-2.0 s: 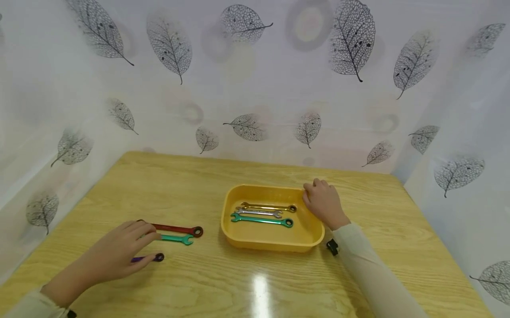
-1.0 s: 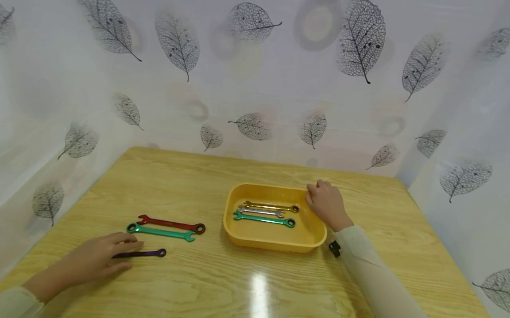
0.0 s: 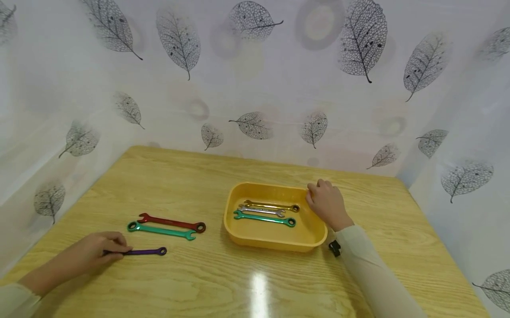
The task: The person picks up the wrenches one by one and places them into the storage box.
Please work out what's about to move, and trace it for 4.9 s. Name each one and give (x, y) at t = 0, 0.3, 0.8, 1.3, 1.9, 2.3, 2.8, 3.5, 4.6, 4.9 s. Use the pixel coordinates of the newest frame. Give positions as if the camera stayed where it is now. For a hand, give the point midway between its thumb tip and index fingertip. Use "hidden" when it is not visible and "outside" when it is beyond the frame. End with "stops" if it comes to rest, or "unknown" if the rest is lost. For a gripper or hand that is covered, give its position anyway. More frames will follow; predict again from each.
purple wrench: (136, 253) (136, 252) (136, 251) (138, 250) (139, 251) (141, 251) (146, 252) (147, 252) (151, 250) (153, 253)
left hand: (127, 256) (127, 255) (129, 256) (131, 254) (130, 255) (133, 257) (138, 256) (139, 257) (142, 254) (145, 256)

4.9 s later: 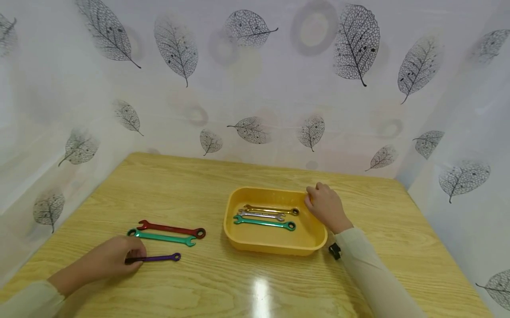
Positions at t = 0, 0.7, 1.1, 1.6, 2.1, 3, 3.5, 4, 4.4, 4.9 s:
purple wrench: (152, 259) (154, 259) (154, 259) (160, 251) (175, 236) (226, 213) (254, 209) (277, 212) (290, 217) (295, 221)
left hand: (144, 263) (148, 263) (149, 264) (154, 255) (170, 241) (218, 217) (245, 213) (267, 214) (279, 217) (285, 220)

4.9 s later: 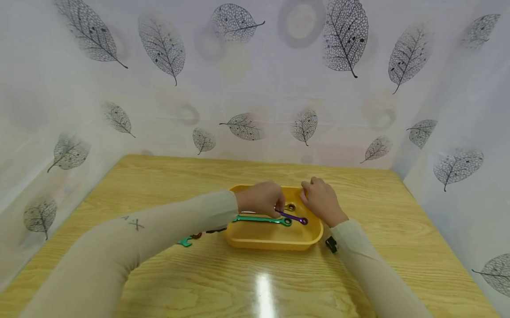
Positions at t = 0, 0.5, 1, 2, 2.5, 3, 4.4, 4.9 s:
purple wrench: (289, 216) (289, 219) (289, 222) (286, 227) stops
left hand: (280, 216) (280, 217) (282, 221) (281, 225) (283, 225) (282, 226) (270, 209) (222, 189)

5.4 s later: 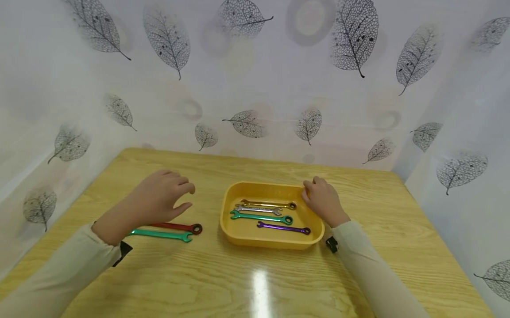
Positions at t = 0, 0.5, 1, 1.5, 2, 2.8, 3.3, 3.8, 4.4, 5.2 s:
left hand: (190, 202) (168, 223) (160, 235) (153, 237) stops

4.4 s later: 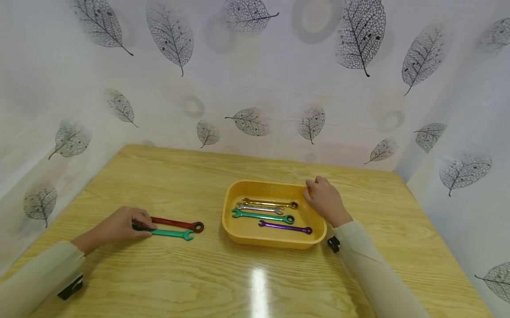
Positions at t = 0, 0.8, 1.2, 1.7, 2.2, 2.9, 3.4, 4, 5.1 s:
green wrench: (162, 232) (162, 233) (165, 229) (168, 224) (171, 217) (189, 209) (203, 201) (224, 193) (258, 192)
left hand: (153, 234) (152, 236) (155, 233) (158, 228) (159, 222) (175, 213) (191, 205) (209, 196) (245, 194)

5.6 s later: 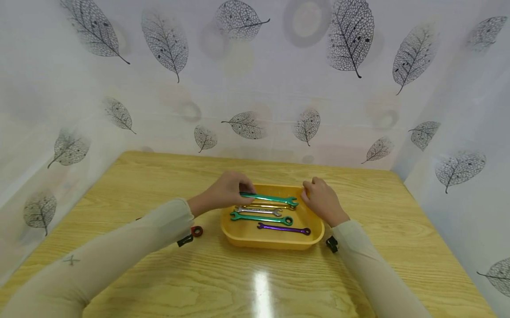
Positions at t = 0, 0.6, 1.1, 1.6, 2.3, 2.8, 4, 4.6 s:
green wrench: (268, 198) (277, 205) (283, 213) (284, 215) (282, 224) (281, 227) (269, 236) (270, 236)
left hand: (254, 200) (265, 206) (270, 213) (270, 215) (269, 222) (269, 226) (261, 235) (263, 236)

